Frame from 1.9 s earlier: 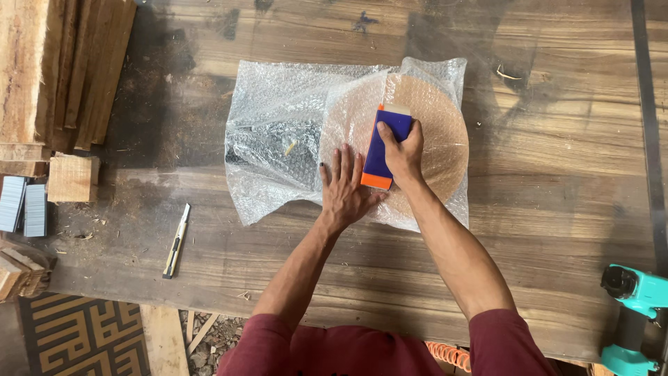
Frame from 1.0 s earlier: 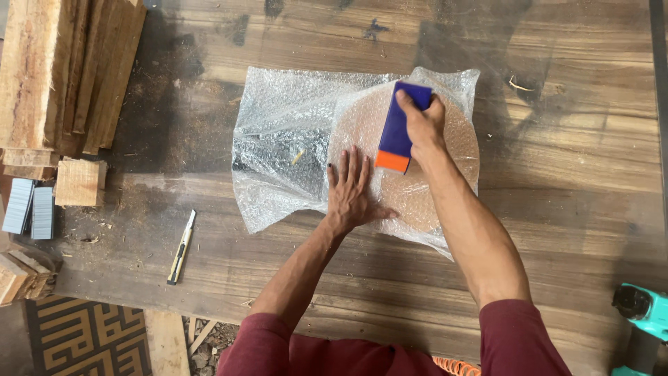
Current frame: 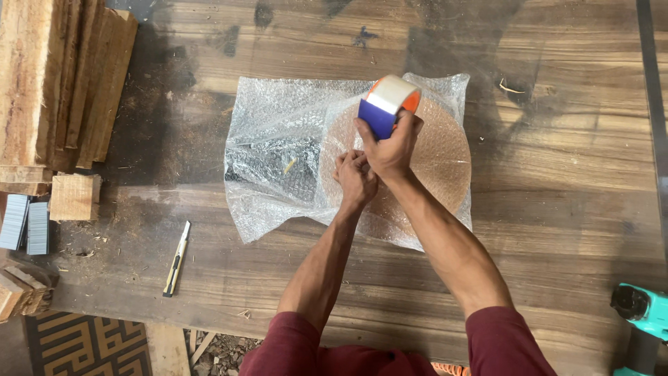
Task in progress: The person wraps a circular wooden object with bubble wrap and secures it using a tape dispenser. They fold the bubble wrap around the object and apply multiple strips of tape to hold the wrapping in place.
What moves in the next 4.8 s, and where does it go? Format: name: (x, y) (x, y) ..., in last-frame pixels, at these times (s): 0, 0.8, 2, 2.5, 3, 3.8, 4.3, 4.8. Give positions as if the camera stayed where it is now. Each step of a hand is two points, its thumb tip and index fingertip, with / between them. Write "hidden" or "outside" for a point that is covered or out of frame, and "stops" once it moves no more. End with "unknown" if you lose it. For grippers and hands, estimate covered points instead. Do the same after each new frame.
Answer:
bubble-wrapped round wooden object with black base: (348, 157) (348, 161) (354, 163) (351, 164) (349, 165) (353, 145) (354, 140) (370, 144)
blue and orange tape dispenser: (387, 109) (465, 114) (509, 196) (506, 218) stops
left hand: (375, 164)/(375, 165) (381, 170)/(380, 160) (439, 196)/(417, 161) (347, 178)/(325, 151) (319, 174)/(290, 143) (263, 158)/(225, 153) (247, 177)/(248, 184) (271, 214)/(268, 207)
right hand: (355, 121)/(392, 115) (428, 120)/(466, 108) (473, 191)/(498, 177) (435, 195)/(459, 178) (348, 229)/(348, 191) (353, 219)/(362, 194) (333, 207)/(356, 202) (352, 202)/(383, 186)

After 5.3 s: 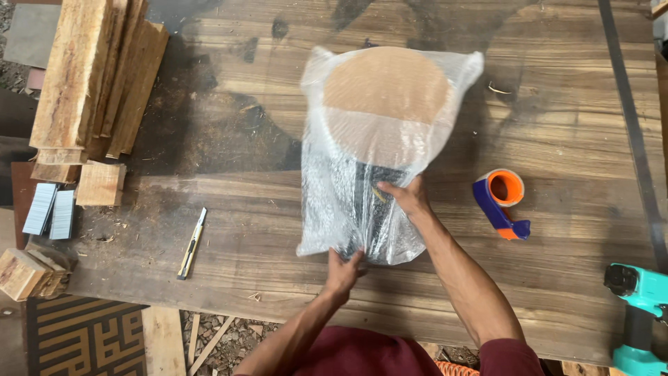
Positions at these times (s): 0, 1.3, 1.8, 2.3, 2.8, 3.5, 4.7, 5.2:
bubble-wrapped round wooden object with black base: (376, 155) (352, 150) (353, 147) (358, 141) stops
left hand: (363, 252)/(347, 248) (311, 149)/(297, 154) (303, 127)/(282, 136) (303, 132)/(293, 154) (316, 163)/(307, 183) (316, 202)/(322, 220) (326, 196)/(337, 167) (320, 195)/(336, 166)
right hand: (378, 177)/(399, 168) (361, 223)/(387, 184) (366, 217)/(392, 181) (402, 195)/(412, 149) (417, 168)/(411, 126) (367, 175)/(392, 135) (326, 215)/(332, 209) (330, 207)/(334, 209)

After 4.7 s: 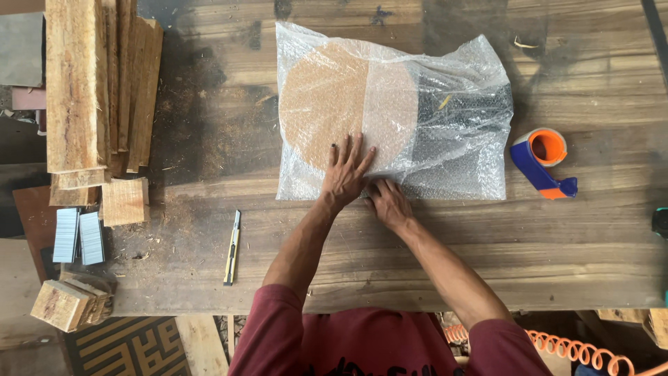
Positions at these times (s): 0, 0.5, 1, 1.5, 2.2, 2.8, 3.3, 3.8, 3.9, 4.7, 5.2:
blue and orange tape dispenser: (541, 161) (541, 161) (541, 161) (541, 161) (541, 161) (536, 168) (451, 154) (389, 160) (387, 158) (381, 127) (371, 165)
left hand: (367, 179)/(375, 148) (360, 179)/(375, 147) (356, 181)/(371, 150) (354, 180)/(371, 154) (432, 194)/(447, 158) (507, 199)/(492, 172) (418, 199)/(419, 189) (373, 198)/(373, 195) (374, 197)/(372, 186) (359, 227)/(367, 236) (371, 217)/(361, 216)
right hand: (366, 199)/(370, 192) (369, 190)/(372, 192) (366, 180)/(372, 184) (367, 180)/(370, 179) (490, 169)/(513, 152) (525, 159)/(537, 156) (444, 129)/(449, 136) (388, 134)/(392, 141) (387, 134)/(390, 143) (377, 99)/(382, 109) (367, 161)/(377, 159)

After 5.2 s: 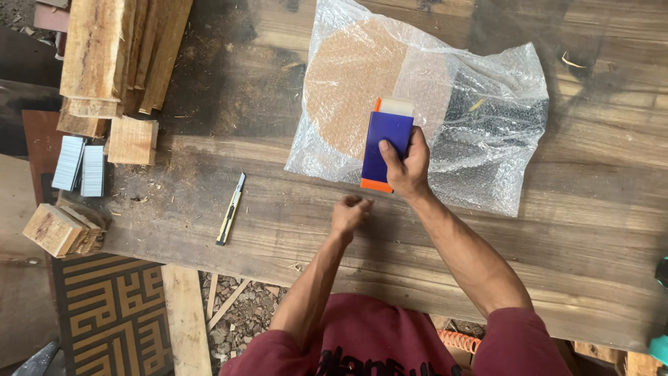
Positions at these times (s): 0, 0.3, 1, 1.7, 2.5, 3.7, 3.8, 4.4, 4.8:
blue and orange tape dispenser: (387, 144) (397, 148) (418, 154) (411, 156) (420, 173) (409, 169) (408, 165) (403, 128) (402, 124)
left hand: (373, 201)/(363, 199) (348, 190)/(347, 188) (357, 181)/(371, 175) (362, 172)/(361, 172) (362, 168)/(368, 167) (362, 176)/(363, 175) (362, 174)/(363, 173) (359, 164)/(358, 166) (352, 159)/(366, 153)
right hand: (384, 139)/(395, 140) (396, 143)/(405, 142) (424, 149)/(432, 145) (418, 152)/(424, 149) (430, 171)/(437, 168) (419, 164)/(425, 163) (418, 160)/(424, 159) (406, 123)/(414, 124) (404, 120)/(413, 120)

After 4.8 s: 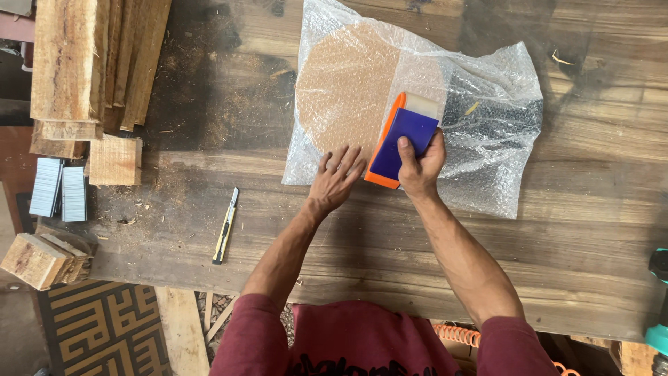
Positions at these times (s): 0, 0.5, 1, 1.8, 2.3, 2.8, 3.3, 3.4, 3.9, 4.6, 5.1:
bubble-wrapped round wooden object with black base: (413, 109) (414, 110) (413, 109) (412, 111) (414, 108) (416, 102) (418, 99) (419, 99) (421, 97) (422, 94) (423, 90)
blue and orange tape dispenser: (402, 141) (401, 139) (401, 135) (405, 158) (407, 116) (401, 108) (398, 110) (398, 110) (396, 104) (411, 52) (410, 51)
left hand: (349, 172)/(363, 165) (374, 182)/(373, 149) (374, 178)/(373, 147) (371, 166)/(373, 136) (365, 166)/(368, 167) (379, 162)/(374, 156) (376, 165)/(371, 162) (381, 175)/(379, 165) (397, 192)/(380, 158) (392, 125)/(382, 127) (389, 114)/(375, 97)
right hand: (403, 136)/(412, 135) (404, 133)/(413, 134) (404, 130)/(412, 131) (408, 160)/(417, 156) (411, 98)/(418, 98) (401, 76)/(408, 87) (393, 86)/(404, 97) (393, 88)/(404, 98) (393, 75)/(403, 87) (404, 29)/(419, 41) (408, 20)/(418, 34)

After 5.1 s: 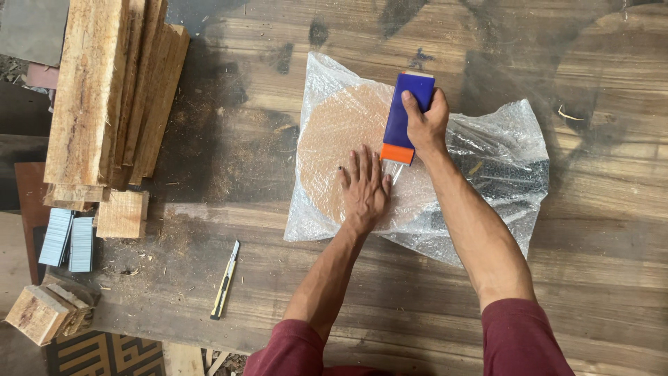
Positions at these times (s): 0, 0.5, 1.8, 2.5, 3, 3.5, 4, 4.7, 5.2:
bubble-wrapped round wooden object with black base: (419, 164) (418, 163) (419, 165) (419, 163) (419, 162) (422, 164) (421, 168) (420, 167) (431, 156)
blue and orange tape dispenser: (407, 117) (412, 96) (454, 102) (440, 135) (440, 135) (443, 146) (362, 268) (354, 280) (354, 280)
left hand: (388, 174)/(374, 154) (389, 172)/(377, 153) (394, 158)/(391, 143) (405, 156)/(396, 129) (406, 147)/(402, 119) (370, 177)/(362, 150) (321, 203)/(290, 181) (318, 208)/(298, 185) (325, 213)/(323, 214)
right hand: (404, 89)/(415, 101) (400, 78)/(420, 86) (428, 106)/(452, 96) (410, 146)/(424, 131) (409, 145)/(423, 130) (410, 158)/(425, 142) (342, 291)/(343, 272) (372, 238)/(379, 208) (409, 218)/(407, 192)

